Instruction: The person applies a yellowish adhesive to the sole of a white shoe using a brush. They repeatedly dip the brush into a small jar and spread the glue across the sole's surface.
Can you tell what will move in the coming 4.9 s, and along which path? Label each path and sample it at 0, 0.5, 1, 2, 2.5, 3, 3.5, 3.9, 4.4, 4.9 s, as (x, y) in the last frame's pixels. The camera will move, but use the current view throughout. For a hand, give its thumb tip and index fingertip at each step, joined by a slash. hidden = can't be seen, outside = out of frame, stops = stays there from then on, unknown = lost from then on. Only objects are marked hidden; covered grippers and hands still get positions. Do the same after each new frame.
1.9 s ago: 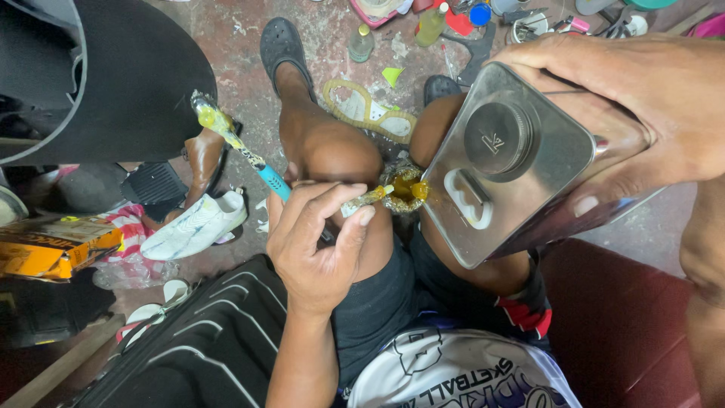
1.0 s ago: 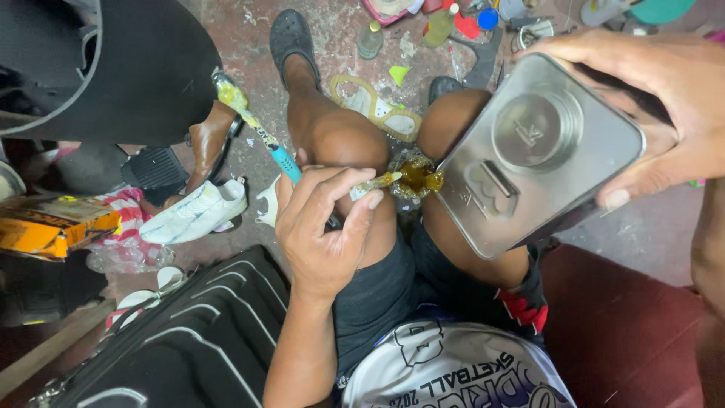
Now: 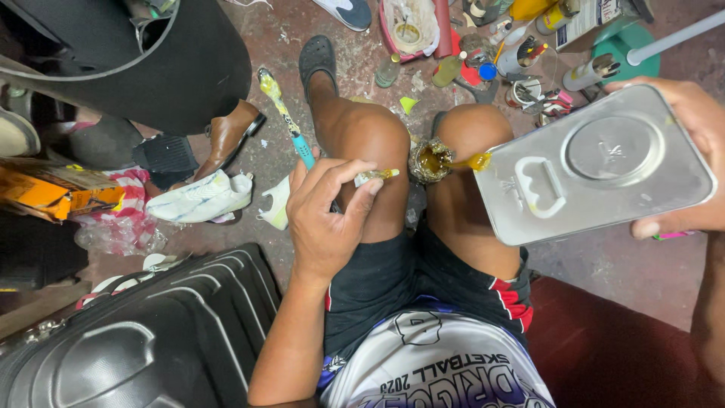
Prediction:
rectangular metal glue can: (595, 167) (639, 171) (624, 176) (610, 196) (617, 199) (611, 206) (629, 194) (657, 201) outside (632, 112)
teal-handled glue toothbrush: (297, 135) (291, 136) (271, 135) outside (507, 25) (377, 115) (402, 105) (422, 88) (374, 1) (417, 28)
small glue-coated can stopper: (376, 177) (374, 177) (366, 171) (561, 139) (566, 139) (486, 161) (496, 149) (529, 142) hidden hidden
small glass glue jar: (429, 162) (429, 162) (429, 162) (429, 162) (429, 162) (429, 162) (442, 165) (494, 181) (460, 88) (478, 93)
left hand: (378, 182)/(368, 167) (375, 182)/(365, 167) (367, 179)/(356, 159) (547, 145)/(577, 97) (550, 154)/(580, 118) (442, 202)/(413, 119) (444, 187)/(431, 131) (493, 214)/(484, 133) (466, 122)/(447, 50) (473, 126)/(468, 66)
right hand: (626, 228)/(626, 82) (647, 185)/(685, 65) (664, 173)/(684, 100) (695, 140)/(669, 115) (692, 150)/(677, 120) (677, 165)/(672, 129) (649, 184)/(705, 84) (630, 254)/outside outside (611, 135)/(703, 89)

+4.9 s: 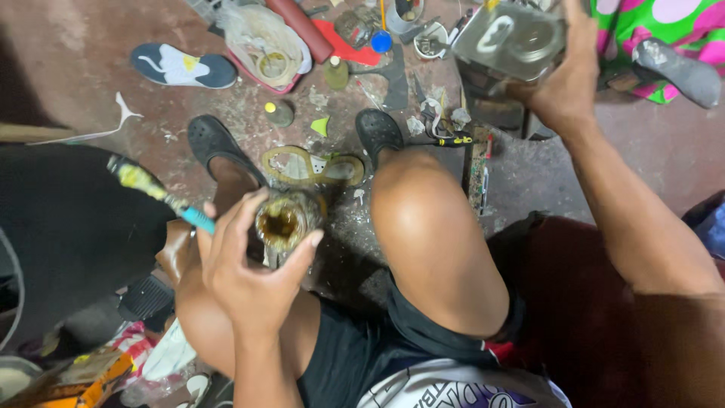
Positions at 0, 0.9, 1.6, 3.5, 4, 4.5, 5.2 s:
rectangular metal glue can: (512, 59) (491, 59) (502, 75) (501, 82) (496, 74) stops
teal-handled glue toothbrush: (183, 211) (175, 227) (218, 173) (233, 168) (241, 156) (281, 186) (379, 171)
small glass glue jar: (285, 222) (278, 254) (310, 211) (320, 193) (327, 184) (358, 220) (358, 267)
left hand: (314, 232)/(264, 196) (308, 265)/(260, 216) (336, 232)/(289, 174) (343, 208)/(294, 166) (351, 197)/(303, 156) (372, 246)/(332, 194) (369, 292)/(329, 255)
right hand: (507, 88)/(567, 2) (483, 83)/(522, 22) (500, 42)/(503, 35) (498, 20)/(509, 6) (490, 25)/(514, 15) (356, 152)/(340, 138) (365, 159)/(357, 164)

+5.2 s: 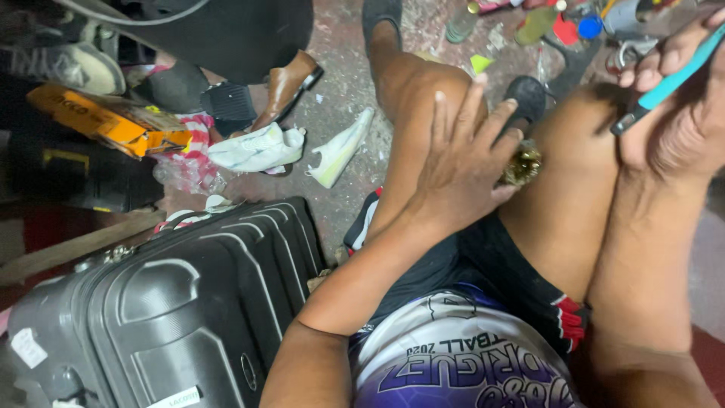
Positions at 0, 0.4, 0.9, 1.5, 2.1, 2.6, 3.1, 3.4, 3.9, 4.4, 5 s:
teal-handled glue toothbrush: (680, 73) (704, 38) (667, 73) (662, 76) outside outside outside (617, 30) (569, 172) (526, 155) (548, 195)
small glass glue jar: (520, 165) (500, 157) stops
white shoe with neon stripes: (342, 150) (342, 150) (342, 150) (347, 107) (375, 81) (386, 134) (385, 128) (369, 111) (359, 109) (375, 113) (389, 96)
left hand: (515, 192)/(520, 133) (339, 122)/(353, 112) (320, 145)/(316, 149) (329, 126)/(334, 140) (333, 143)/(347, 125) (333, 191)/(351, 168) (332, 183)/(349, 163) (319, 158)/(336, 138) (335, 160)/(343, 142) (338, 176)/(353, 154) (359, 172)/(369, 143)
right hand: (688, 50)/(657, 56) outside/(697, 44) (679, 68)/(664, 69) (673, 64)/(657, 64) (652, 19)/(638, 26) (637, 23)/(630, 27) (653, 22)/(620, 25) (616, 73)/(628, 63) (606, 190)/(609, 166) (551, 158)/(549, 146) (588, 207)/(571, 193)

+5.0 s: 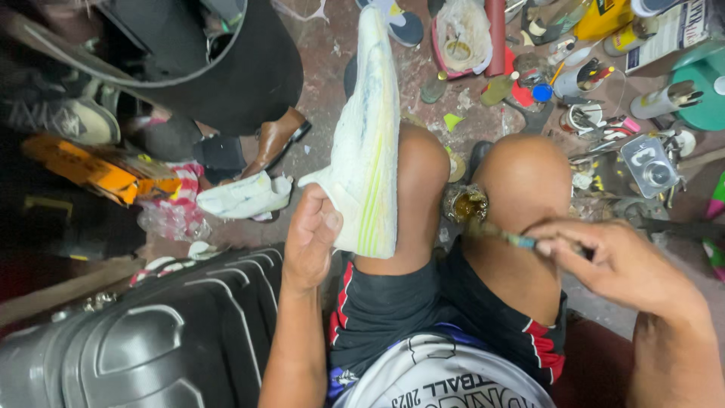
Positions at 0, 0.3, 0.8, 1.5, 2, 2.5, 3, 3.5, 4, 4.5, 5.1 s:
teal-handled glue toothbrush: (515, 239) (653, 227) (489, 208) (475, 251) (465, 237) (459, 229) (463, 224) (473, 207) (489, 203) (495, 209) (486, 174)
white shoe with neon stripes: (365, 147) (371, 137) (407, 145) (396, 145) (364, 130) (381, 129) (405, 155) (419, 167) (421, 178) (404, 160) (408, 167)
left hand: (335, 215)/(345, 189) (336, 206)/(349, 174) (363, 214)/(378, 180) (350, 206)/(369, 174) (363, 213)/(359, 184) (375, 226)/(372, 194) (380, 235)/(383, 197) (387, 245)/(392, 203) (361, 231)/(381, 194) (345, 218)/(365, 177) (350, 226)/(373, 193)
right hand: (551, 251)/(536, 237) (668, 268)/(641, 238) (500, 228)/(502, 200) (495, 258)/(484, 236) (481, 267)/(482, 233) (471, 260)/(468, 227) (473, 256)/(473, 220) (480, 236)/(484, 200) (503, 223)/(508, 200) (513, 228)/(506, 202) (506, 190)/(499, 166)

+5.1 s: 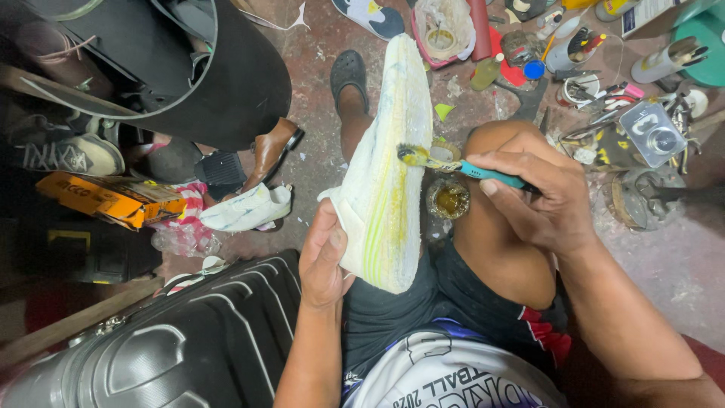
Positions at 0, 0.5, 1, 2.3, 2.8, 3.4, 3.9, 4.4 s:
teal-handled glue toothbrush: (466, 169) (464, 196) (465, 177) (477, 246) (498, 235) (520, 223) (543, 212) (503, 231)
white shoe with neon stripes: (387, 170) (385, 168) (386, 169) (347, 158) (323, 168) (317, 164) (345, 128) (357, 111)
left hand: (335, 233)/(359, 198) (332, 232)/(355, 193) (340, 234)/(360, 200) (303, 211)/(316, 167) (314, 223)/(309, 179) (302, 193)/(304, 154) (344, 166)/(321, 120) (361, 174)/(329, 120)
right hand: (487, 182)/(476, 159) (489, 204)/(475, 183) (486, 189)/(475, 167) (507, 248)/(482, 224) (491, 226)/(494, 225) (541, 225)/(520, 208) (568, 240)/(553, 207) (532, 254)/(515, 231)

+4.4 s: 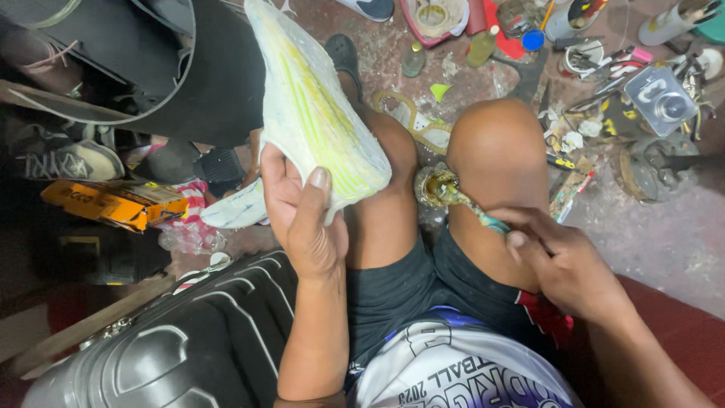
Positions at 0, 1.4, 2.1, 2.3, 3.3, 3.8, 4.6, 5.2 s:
teal-handled glue toothbrush: (485, 219) (449, 217) (441, 212) (441, 207) (435, 199) (436, 204) (426, 200) (426, 197)
white shoe with neon stripes: (315, 113) (332, 126) (333, 137) (343, 143) (334, 134) (331, 137) stops
left hand: (323, 176)/(291, 123) (350, 192)/(317, 144) (360, 214)/(325, 165) (367, 224)/(334, 171) (365, 209)/(331, 167) (357, 189)/(322, 151) (327, 166)/(312, 129) (311, 154)/(305, 120)
right hand: (513, 240)/(497, 219) (469, 237)/(459, 208) (460, 232)/(451, 203) (459, 227)/(452, 197) (457, 223)/(444, 190) (456, 226)/(447, 194) (444, 223)/(432, 189) (445, 220)/(431, 190)

